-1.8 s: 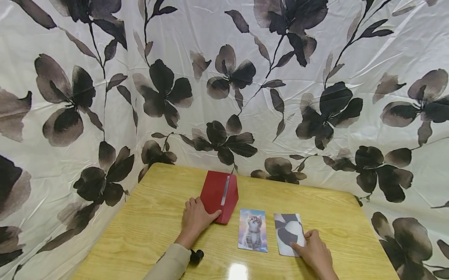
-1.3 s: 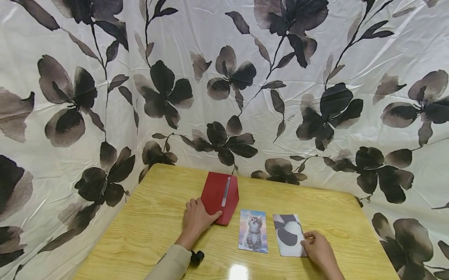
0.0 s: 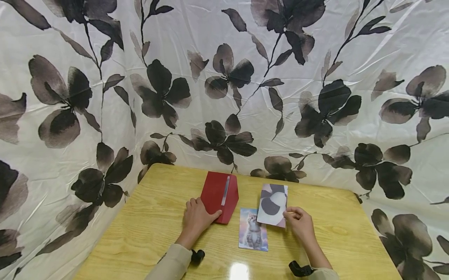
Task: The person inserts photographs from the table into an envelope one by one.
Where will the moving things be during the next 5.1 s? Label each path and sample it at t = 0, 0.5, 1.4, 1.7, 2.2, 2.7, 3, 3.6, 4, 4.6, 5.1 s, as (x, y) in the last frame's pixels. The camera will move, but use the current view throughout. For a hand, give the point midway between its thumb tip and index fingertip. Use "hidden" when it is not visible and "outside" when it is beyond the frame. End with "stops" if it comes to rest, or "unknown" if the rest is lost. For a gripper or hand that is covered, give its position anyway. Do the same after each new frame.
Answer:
black-and-white panda photograph: (273, 205) (260, 202) (247, 196) (243, 195) (240, 193) (238, 194) (238, 194) (236, 193) (234, 192) stops
right hand: (277, 211) (265, 207) (251, 201) (248, 199) (244, 197) (242, 198) (242, 196) (240, 195) (236, 194) (231, 193) (228, 194)

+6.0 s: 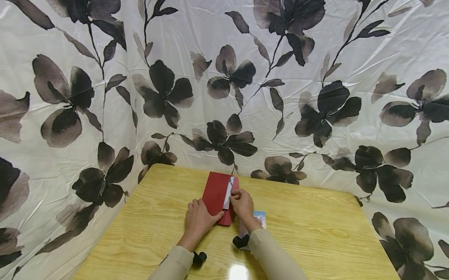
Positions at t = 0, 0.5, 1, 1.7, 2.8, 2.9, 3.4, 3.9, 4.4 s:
kitten photograph: (244, 230) (244, 230) (244, 230) (244, 230) (244, 230) (244, 230) (258, 233) stops
right hand: (224, 194) (222, 193) (223, 194) (238, 201) (256, 226) (257, 228) (256, 235) stops

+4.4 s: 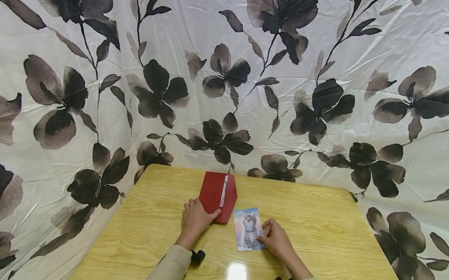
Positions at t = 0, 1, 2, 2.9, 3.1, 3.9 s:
kitten photograph: (249, 229) (257, 201) (242, 188) (235, 190) (235, 190) (232, 188)
right hand: (252, 231) (261, 205) (245, 196) (239, 199) (237, 198) (232, 194)

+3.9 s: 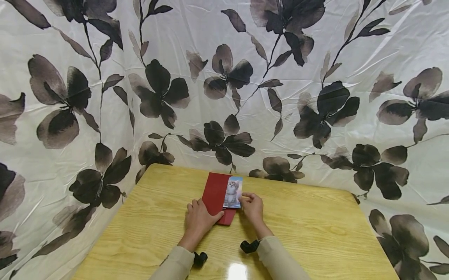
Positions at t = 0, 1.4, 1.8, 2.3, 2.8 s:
right hand: (234, 195) (224, 195) (223, 195) stops

